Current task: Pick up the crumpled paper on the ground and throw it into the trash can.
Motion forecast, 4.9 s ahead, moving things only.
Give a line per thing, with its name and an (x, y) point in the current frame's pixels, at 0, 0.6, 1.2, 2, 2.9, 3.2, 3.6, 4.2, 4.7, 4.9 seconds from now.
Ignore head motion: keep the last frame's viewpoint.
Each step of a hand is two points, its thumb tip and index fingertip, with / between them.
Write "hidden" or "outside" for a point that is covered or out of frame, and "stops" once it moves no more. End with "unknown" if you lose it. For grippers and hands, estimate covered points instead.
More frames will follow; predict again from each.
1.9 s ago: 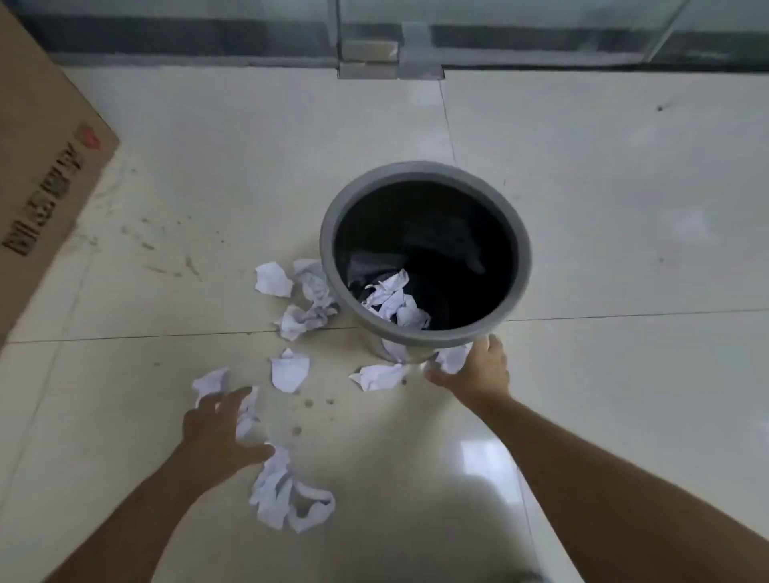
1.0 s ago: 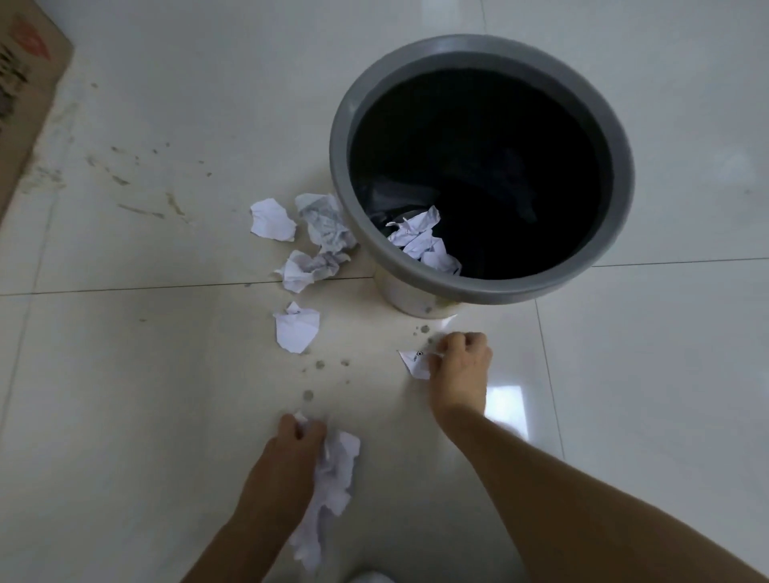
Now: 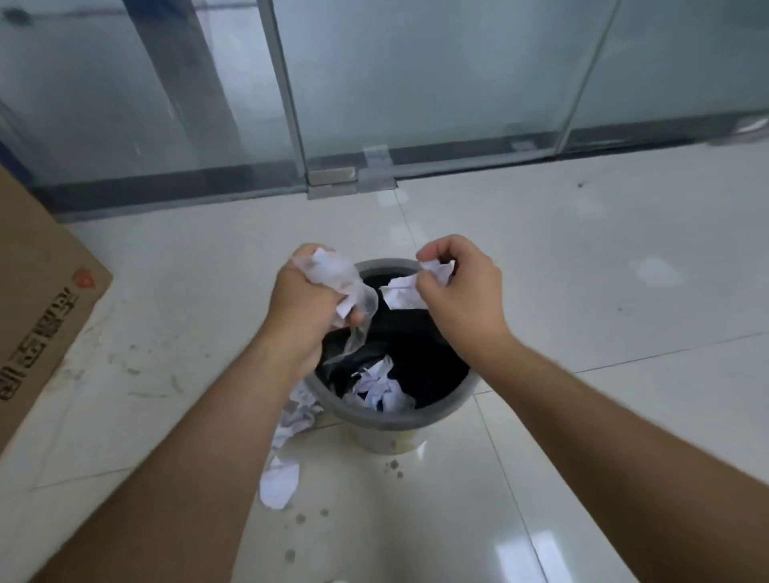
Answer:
crumpled white paper scrap: (411, 288) (439, 375) hidden hidden hidden hidden hidden hidden hidden hidden
long looped white paper strip: outside outside outside (279, 532) (404, 317) hidden hidden hidden hidden hidden
small crumpled paper scrap: hidden hidden outside (225, 582) hidden hidden hidden hidden hidden hidden
bunch of crumpled white paper: (297, 412) (297, 412) (297, 412) (297, 412) (297, 412) (297, 412) (302, 391) (279, 392) (348, 257) (393, 272)
left hand: (348, 290)/(349, 274) (348, 329)/(344, 284) outside outside/(230, 581) (338, 287)/(316, 251) (276, 413)/(252, 354) (313, 437)/(312, 353) (285, 403)/(278, 391) (364, 281)/(350, 260) (406, 301)/(392, 279)
right hand: (429, 277)/(417, 259) (385, 306)/(409, 267) outside (298, 542)/(296, 526) (393, 322)/(411, 267) (463, 274)/(480, 250) (502, 429)/(506, 413) (476, 460)/(480, 439) (483, 460)/(499, 445) (496, 462)/(512, 446)

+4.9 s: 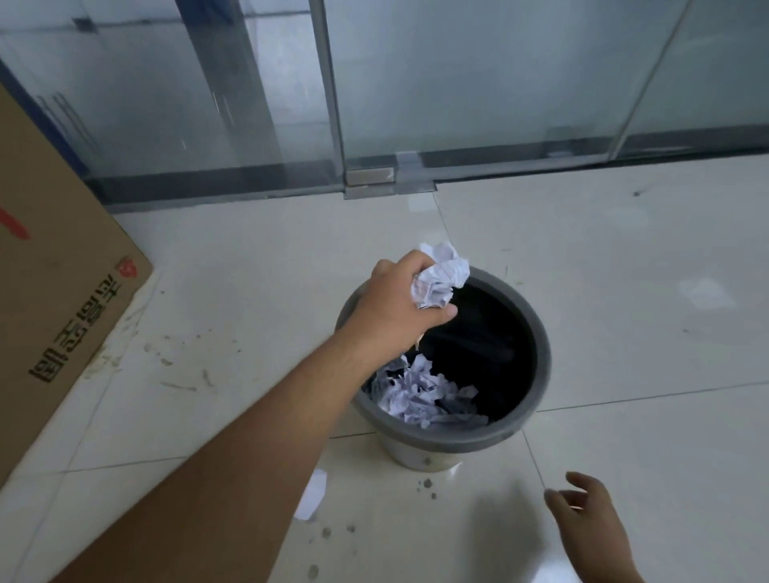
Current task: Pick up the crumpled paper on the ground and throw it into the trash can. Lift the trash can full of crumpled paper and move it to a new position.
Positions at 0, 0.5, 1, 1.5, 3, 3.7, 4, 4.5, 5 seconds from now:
gray-rimmed trash can: (445, 364) (445, 364) (445, 364) (445, 364) (445, 360) outside hidden hidden hidden
bunch of crumpled white paper: (439, 276) (433, 377) (433, 377) (433, 377) hidden hidden hidden hidden hidden
flat white paper scrap: (311, 494) (311, 494) (316, 488) (291, 370) (403, 373) hidden hidden hidden hidden
left hand: (458, 309)/(443, 284) (407, 301)/(393, 263) (328, 511)/(316, 468) (295, 367)/(291, 363) (360, 336)/(343, 295) outside unknown
right hand: (545, 498)/(562, 481) (547, 507)/(566, 491) (558, 513)/(573, 492) (547, 514)/(561, 489) (527, 350)/(532, 299) outside unknown

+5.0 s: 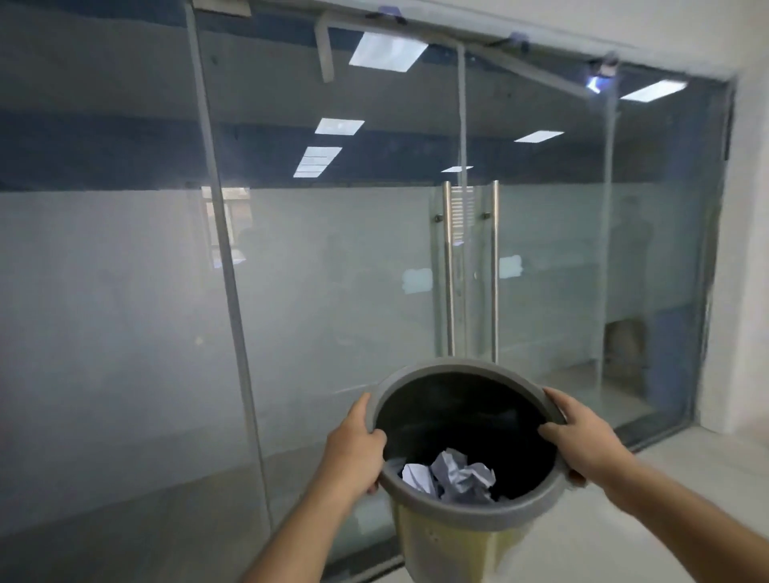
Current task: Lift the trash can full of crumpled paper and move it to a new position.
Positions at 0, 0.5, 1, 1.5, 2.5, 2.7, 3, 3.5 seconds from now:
gray-rimmed trash can: (466, 463) (637, 468) (641, 432) (605, 386) (621, 403) (618, 460) (612, 565) outside
left hand: (375, 431)/(375, 390) (552, 416)/(544, 379) (576, 387)/(569, 362) (553, 352)/(548, 333) (586, 389)/(578, 372) (582, 445)/(572, 428) (579, 547)/(574, 527) outside/(569, 570)
right hand: (547, 434)/(534, 392) (758, 447)/(725, 405) (735, 416)/(718, 386) (665, 371)/(655, 353) (667, 402)/(666, 385) (661, 461)/(662, 443) (657, 575)/(653, 556) outside

